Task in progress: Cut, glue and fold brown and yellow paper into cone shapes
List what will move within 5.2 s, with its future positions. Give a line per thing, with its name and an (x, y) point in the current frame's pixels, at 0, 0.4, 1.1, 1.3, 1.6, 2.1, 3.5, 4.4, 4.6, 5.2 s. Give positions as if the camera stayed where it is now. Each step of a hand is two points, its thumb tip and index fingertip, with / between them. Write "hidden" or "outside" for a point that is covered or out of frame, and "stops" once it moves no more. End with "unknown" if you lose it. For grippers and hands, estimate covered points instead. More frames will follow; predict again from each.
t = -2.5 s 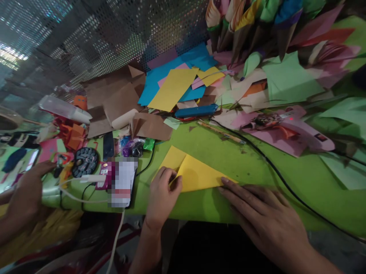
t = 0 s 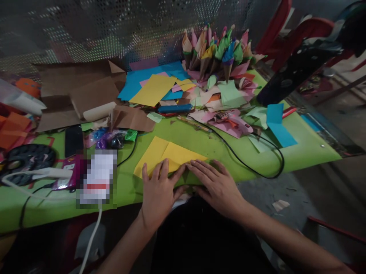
yellow paper sheet being folded: (169, 156) (168, 156) (168, 161) (167, 161) (170, 163) (177, 175) (177, 179) (180, 173) (177, 167) (176, 161)
left hand: (184, 184)/(184, 164) (183, 185)/(184, 165) (153, 198)/(155, 178) (152, 199)/(153, 180) (158, 199)/(154, 178) (173, 197)/(168, 176) (165, 170)/(172, 157) (157, 183)/(168, 176) (157, 186)/(167, 178) (163, 174)/(163, 177)
right hand: (196, 183)/(187, 167) (204, 180)/(197, 165) (204, 181)/(195, 165) (204, 181)/(196, 166) (205, 186)/(199, 174) (214, 196)/(188, 188) (203, 199)/(184, 184) (206, 182)/(195, 173) (204, 174)/(195, 174) (197, 163)/(201, 167)

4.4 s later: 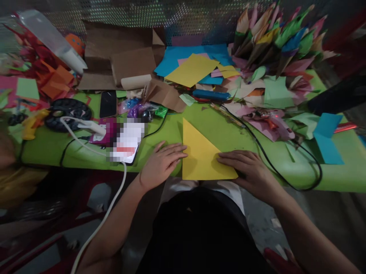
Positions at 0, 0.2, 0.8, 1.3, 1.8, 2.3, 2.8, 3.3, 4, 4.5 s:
yellow paper sheet being folded: (201, 157) (199, 151) (200, 144) (200, 143) (199, 141) (202, 141) (200, 142) (202, 142) (198, 144) (198, 143)
blue utility knife: (210, 95) (210, 95) (210, 95) (210, 95) (210, 95) (210, 95) (210, 95) (210, 95) (205, 92) (215, 80)
left hand: (177, 160)/(188, 157) (176, 163)/(188, 158) (185, 153)/(184, 157) (184, 150)/(183, 151) (216, 182)/(217, 159) (213, 180)/(216, 157) (196, 174)/(200, 155) (203, 158)/(210, 143) (200, 161)/(205, 161) (203, 161)/(206, 160)
right hand: (226, 172)/(217, 161) (227, 164)/(217, 162) (222, 152)/(223, 157) (219, 150)/(222, 152) (220, 150)/(219, 150) (236, 170)/(226, 159) (226, 174)/(218, 161) (221, 170)/(213, 161) (214, 100)/(210, 90) (225, 86)/(223, 76)

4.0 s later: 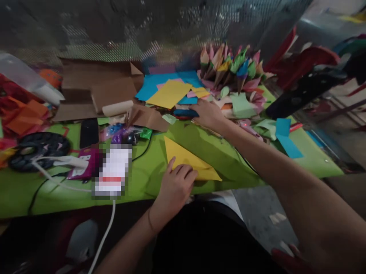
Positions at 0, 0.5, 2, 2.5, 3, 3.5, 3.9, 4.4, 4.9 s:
yellow paper sheet being folded: (188, 161) (187, 161) (183, 155) stops
blue utility knife: (186, 113) (192, 104) (245, 169) (245, 171) (241, 174) (235, 179) (249, 180) (245, 176) (243, 175)
left hand: (192, 179)/(197, 178) (195, 178)/(197, 177) (189, 166)/(196, 161) (203, 183)/(205, 161) (203, 184)/(205, 161) (204, 185)/(205, 160) (205, 184)/(201, 159) (206, 184)/(201, 158) unknown
right hand: (195, 119)/(190, 110) (201, 108)/(198, 100) (257, 173)/(242, 163) (253, 175)/(242, 157) (248, 178)/(236, 166) (245, 185)/(234, 174) (257, 187)/(249, 175) (253, 183)/(246, 170) (250, 182)/(243, 169)

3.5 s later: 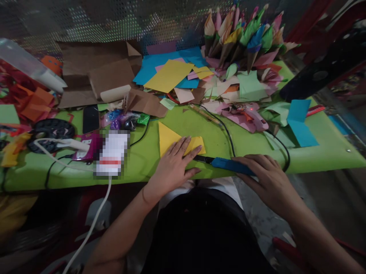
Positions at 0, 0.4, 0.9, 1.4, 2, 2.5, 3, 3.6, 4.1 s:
blue utility knife: (230, 165) (245, 167) (242, 163) (240, 162) (242, 161) (235, 163) (227, 165) (219, 167) (219, 168)
right hand: (240, 171)/(230, 160) (253, 174)/(246, 161) (249, 169)/(243, 157) (247, 168)/(241, 156) (249, 167)/(244, 155) (242, 168)/(236, 156) (236, 172)/(229, 159) (227, 174)/(220, 160) (226, 175)/(221, 162)

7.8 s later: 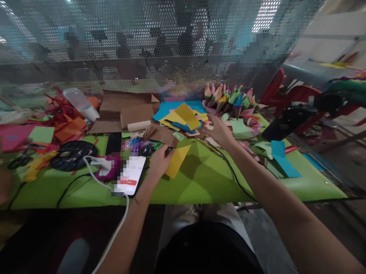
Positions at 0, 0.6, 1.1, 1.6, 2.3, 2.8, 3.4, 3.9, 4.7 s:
yellow paper sheet being folded: (177, 160) (196, 145) (191, 151) (193, 171) (192, 177) (186, 172) stops
left hand: (172, 150)/(175, 150) (192, 153)/(187, 140) (185, 151)/(184, 150) (183, 170)/(175, 147) (185, 186)/(190, 180) (179, 180)/(178, 184) (175, 181)/(171, 165) (174, 181)/(172, 165) (174, 180)/(174, 175)
right hand: (200, 129)/(201, 119) (196, 152)/(199, 155) unknown

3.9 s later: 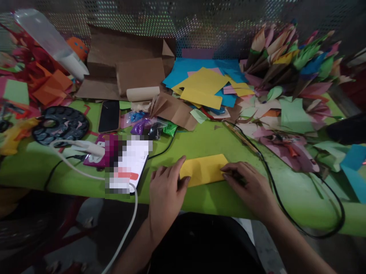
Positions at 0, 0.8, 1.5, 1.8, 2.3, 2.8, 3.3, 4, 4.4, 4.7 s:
left hand: (185, 176)/(185, 158) (186, 177)/(186, 171) (185, 177)/(185, 168) (185, 175)/(185, 167) (186, 174)/(185, 167) (192, 185)/(202, 176) (200, 201)/(204, 178) (189, 199)/(199, 180) (174, 202)/(184, 186) (178, 194)/(179, 177)
right hand: (225, 173)/(221, 172) (224, 174)/(221, 170) (224, 173)/(220, 169) (225, 171)/(220, 169) (225, 171)/(219, 168) (225, 172)/(219, 167) (218, 189)/(212, 175) (227, 200)/(219, 180) stops

